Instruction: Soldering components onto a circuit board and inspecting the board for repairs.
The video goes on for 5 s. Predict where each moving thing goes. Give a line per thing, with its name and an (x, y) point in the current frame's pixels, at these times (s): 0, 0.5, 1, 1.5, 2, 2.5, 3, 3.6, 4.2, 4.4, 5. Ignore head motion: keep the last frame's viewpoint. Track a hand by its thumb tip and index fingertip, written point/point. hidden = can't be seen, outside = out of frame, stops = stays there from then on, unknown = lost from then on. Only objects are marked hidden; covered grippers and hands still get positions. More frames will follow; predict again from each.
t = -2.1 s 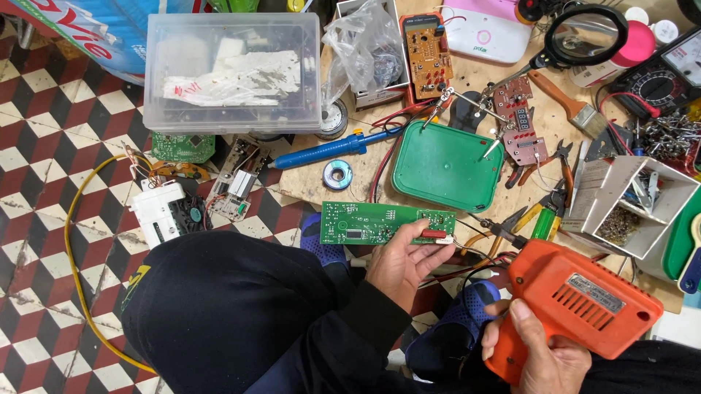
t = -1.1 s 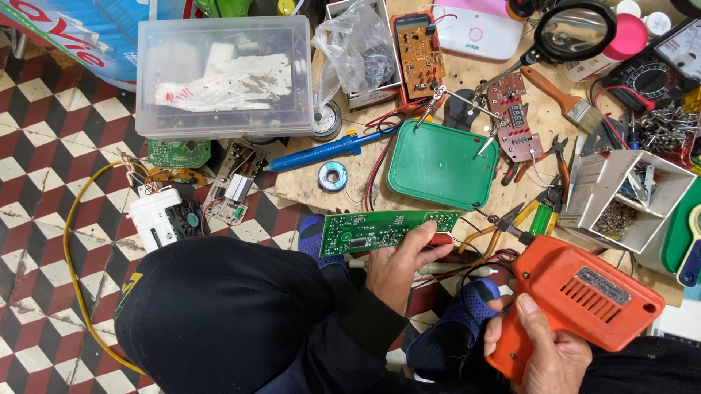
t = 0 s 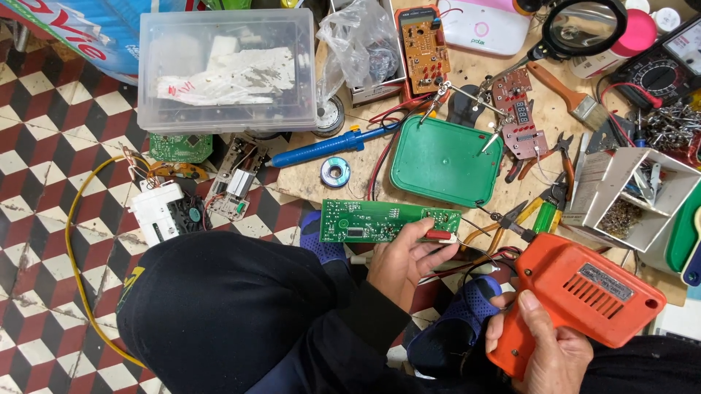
long green and tan circuit board: (390, 222) (393, 222) (393, 223) (395, 225) (402, 227) (392, 231) (399, 225) (387, 221) (387, 224) (390, 222) (399, 234)
orange soldering gun: (575, 290) (576, 291) (572, 291) (590, 294) (669, 205) (647, 194) (665, 195) stops
left hand: (428, 219)/(438, 224) (423, 221)/(435, 220) (424, 223)/(434, 222) (433, 234)/(444, 225) (443, 224)/(447, 228) (428, 236)/(439, 236) (434, 226)/(449, 227) (421, 219)/(433, 219) (423, 220)/(428, 223) (424, 221)/(431, 225) (435, 241)/(449, 241)
right hand: (525, 293)/(509, 298) (525, 294)/(504, 305) (524, 295)/(515, 298) (551, 294)/(513, 304) (664, 207)/(618, 221) (635, 198)/(625, 212) (547, 236)/(546, 228) (463, 227)/(461, 219) (462, 230)/(460, 223) (464, 231)/(462, 224) (475, 230)/(472, 222)

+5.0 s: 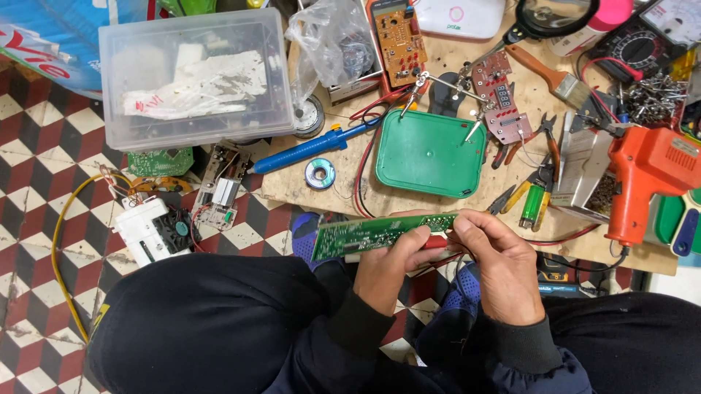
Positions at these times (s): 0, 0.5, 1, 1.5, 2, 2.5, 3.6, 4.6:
long green and tan circuit board: (384, 234) (420, 293) (436, 288) (447, 269) (443, 263) stops
left hand: (421, 239)/(435, 237) (440, 248)/(441, 219) (448, 245)/(435, 206) (409, 222)/(424, 212) (433, 237)/(438, 224) (435, 238)/(438, 224) (432, 235)/(434, 201) (422, 232)/(427, 207)
right hand: (461, 224)/(458, 216) (469, 235)/(458, 218) (465, 241)/(469, 214) (482, 238)/(489, 211) (480, 235)/(484, 212) (477, 235)/(481, 212) (467, 238)/(462, 210) (475, 235)/(479, 212)

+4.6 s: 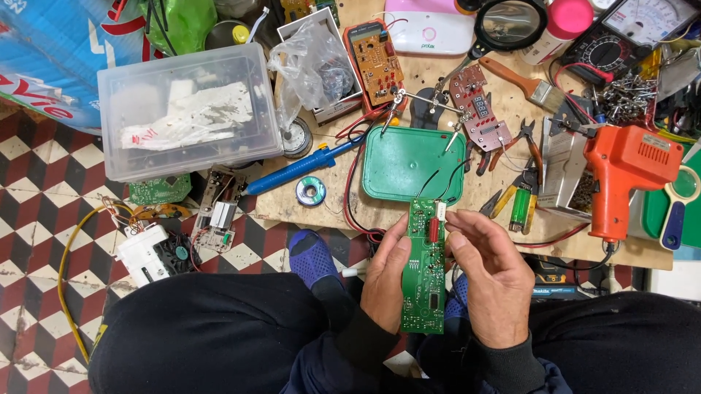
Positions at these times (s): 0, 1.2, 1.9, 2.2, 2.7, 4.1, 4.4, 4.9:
left hand: (405, 239)/(412, 215) (408, 239)/(421, 220) (409, 239)/(422, 221) (412, 242)/(423, 221) (413, 242)/(424, 224) (415, 244)/(423, 221) stops
right hand: (455, 239)/(457, 217) (449, 240)/(454, 218) (439, 242)/(451, 216) (439, 242)/(453, 217) (442, 242)/(453, 222) (441, 245)/(440, 224) (443, 244)/(440, 224) (433, 244)/(445, 220)

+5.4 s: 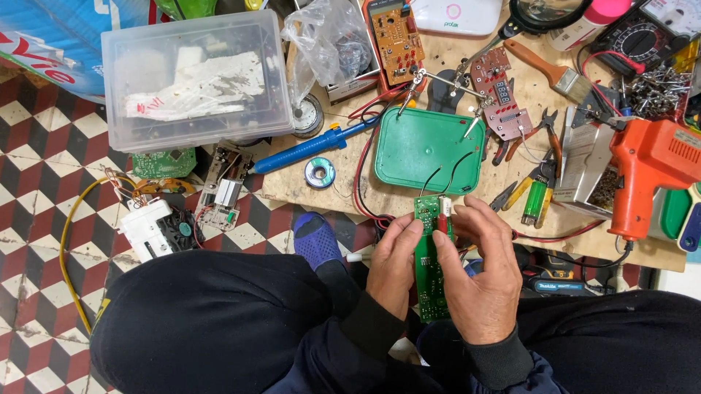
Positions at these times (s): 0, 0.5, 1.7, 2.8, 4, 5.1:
long green and tan circuit board: (430, 259) (434, 256) (447, 259) (449, 268) (446, 271) (443, 271)
left hand: (417, 223)/(427, 212) (427, 227)/(434, 214) (431, 239)/(439, 212) (430, 249)/(432, 222) stops
right hand: (442, 235)/(456, 211) (449, 234)/(441, 215) (465, 229)/(459, 210) (482, 231)/(453, 210) (476, 232)/(450, 212) (472, 233)/(456, 218)

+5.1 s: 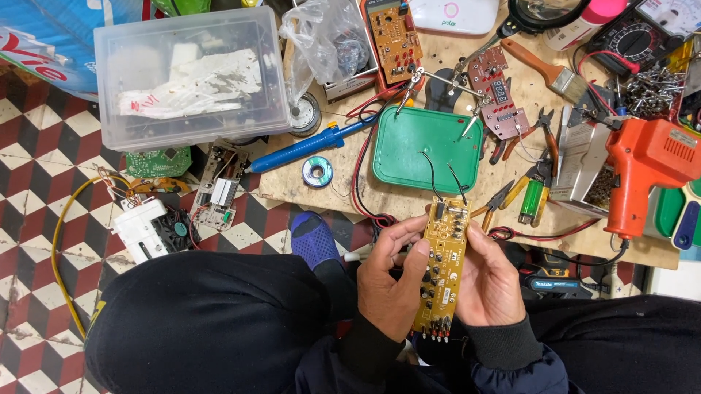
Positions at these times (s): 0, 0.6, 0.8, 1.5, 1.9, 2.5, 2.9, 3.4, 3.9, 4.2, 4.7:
long green and tan circuit board: (441, 269) (440, 270) (440, 269) (446, 261) (446, 257) stops
left hand: (424, 244)/(425, 219) (415, 240)/(424, 220) (414, 240)/(424, 220) (463, 271)/(440, 217) (460, 274)/(441, 217) (460, 271)/(444, 218) (458, 272)/(447, 224) (456, 271)/(451, 233) (457, 268)/(449, 236) (455, 269)/(450, 232) (458, 265)/(450, 224)

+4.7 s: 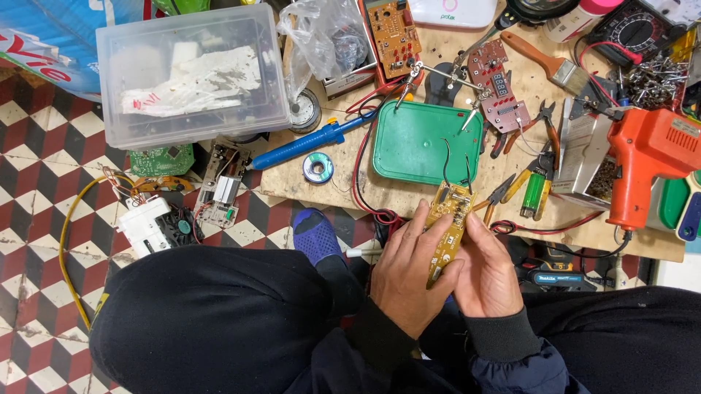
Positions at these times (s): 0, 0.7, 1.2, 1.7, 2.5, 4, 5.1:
long green and tan circuit board: (446, 247) (433, 251) stops
left hand: (457, 257)/(448, 217) (426, 248)/(430, 215) (414, 241)/(431, 206) stops
right hand: (469, 219)/(454, 204) (450, 238)/(447, 216) stops

